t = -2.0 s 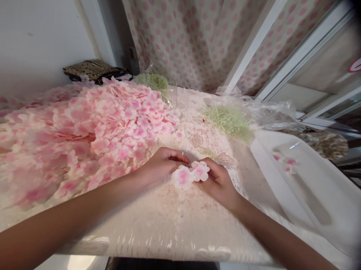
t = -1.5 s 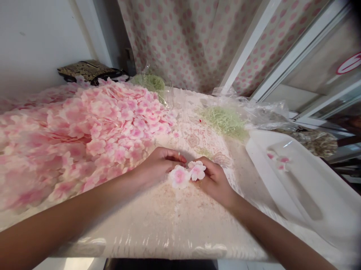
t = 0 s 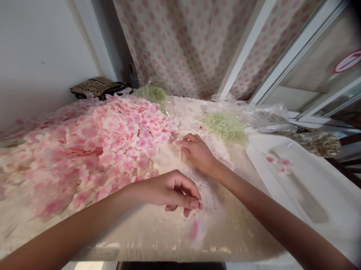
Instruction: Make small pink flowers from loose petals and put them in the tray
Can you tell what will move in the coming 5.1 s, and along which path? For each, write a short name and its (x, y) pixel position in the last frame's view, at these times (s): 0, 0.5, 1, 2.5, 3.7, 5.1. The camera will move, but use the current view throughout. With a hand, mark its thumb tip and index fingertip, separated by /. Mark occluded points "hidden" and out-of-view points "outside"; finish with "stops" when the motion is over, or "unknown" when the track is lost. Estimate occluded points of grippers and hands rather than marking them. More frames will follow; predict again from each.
small pink flower sprig: (196, 227) (174, 184) (180, 185) (185, 193) (186, 193) hidden
pale pink petal piece: (178, 143) (191, 152) (188, 157) (190, 166) (191, 167) (198, 168)
left hand: (200, 205)/(202, 212) (181, 161)/(181, 152) (186, 158)/(179, 167) (190, 165)/(183, 176) (191, 166)/(183, 177) (173, 153)/(172, 154)
right hand: (186, 148)/(180, 150) (195, 147)/(195, 154) (214, 150)/(209, 151) (204, 161)/(200, 156) (203, 166)/(202, 163) (201, 167)/(199, 169)

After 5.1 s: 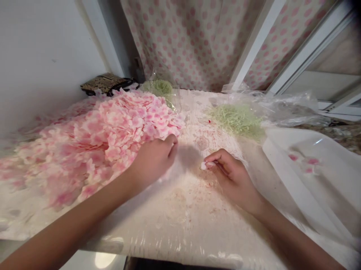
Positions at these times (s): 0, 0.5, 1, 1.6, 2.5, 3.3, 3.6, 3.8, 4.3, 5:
small pink flower sprig: hidden (159, 172) (180, 189) (177, 195) (178, 203) (179, 206) (179, 207) (181, 205) (200, 183) (199, 186)
pale pink petal piece: (204, 165) (206, 167) (210, 163) (207, 167) (205, 171) (204, 168) (203, 169) (206, 172) (212, 164) (210, 174)
pink petal piece: hidden (184, 141) (204, 159) (201, 166) (200, 168) (199, 167) (199, 169) (202, 173) hidden hidden
left hand: (177, 149)/(176, 149) (180, 141)/(178, 145) (208, 160)/(203, 167) (202, 164)/(200, 171) (205, 168)/(199, 174) (204, 168)/(200, 175) (203, 168)/(200, 177) (203, 171)/(202, 178) (201, 168)/(199, 177) (200, 172)/(200, 180)
right hand: (208, 165)/(206, 166) (208, 166)/(205, 169) (214, 166)/(212, 167) (210, 169)/(211, 162) (214, 175)/(208, 176) (213, 172)/(204, 172) (211, 172)/(204, 173) (211, 172)/(204, 167) (212, 162)/(211, 161) (208, 176)/(208, 177)

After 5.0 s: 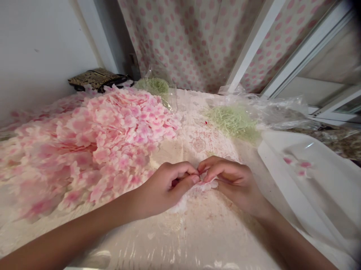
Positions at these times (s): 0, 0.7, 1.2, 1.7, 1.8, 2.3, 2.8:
small pink flower sprig: (195, 191) (201, 195) (209, 166) (296, 172) (313, 174) stops
left hand: (197, 178)/(197, 186) (195, 191)/(194, 194) (187, 153)/(195, 150) (192, 161)/(196, 164) (191, 161)/(194, 165) (179, 155)/(183, 156) (158, 121)/(162, 110)
right hand: (206, 182)/(206, 184) (202, 190)/(205, 193) (262, 175)/(257, 173) (321, 198)/(302, 182) (262, 184)/(245, 179) (211, 174)/(201, 177) (211, 170)/(197, 171)

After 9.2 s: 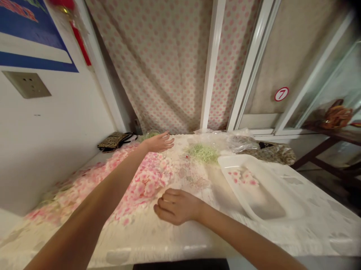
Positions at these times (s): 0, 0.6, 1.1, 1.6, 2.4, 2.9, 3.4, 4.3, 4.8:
left hand: (167, 149)/(174, 148) (163, 161)/(172, 161) (166, 179)/(176, 177) (174, 183)/(175, 177) (180, 173)/(178, 164) (183, 174)/(180, 162) (180, 174)/(176, 161) (183, 175)/(178, 162) (184, 175)/(179, 161)
right hand: (159, 209)/(157, 208) outside outside (169, 235)/(167, 230) (185, 172)/(187, 166) (183, 172)/(185, 166) (184, 172)/(187, 167) (183, 173)/(188, 157) (186, 172)/(186, 158)

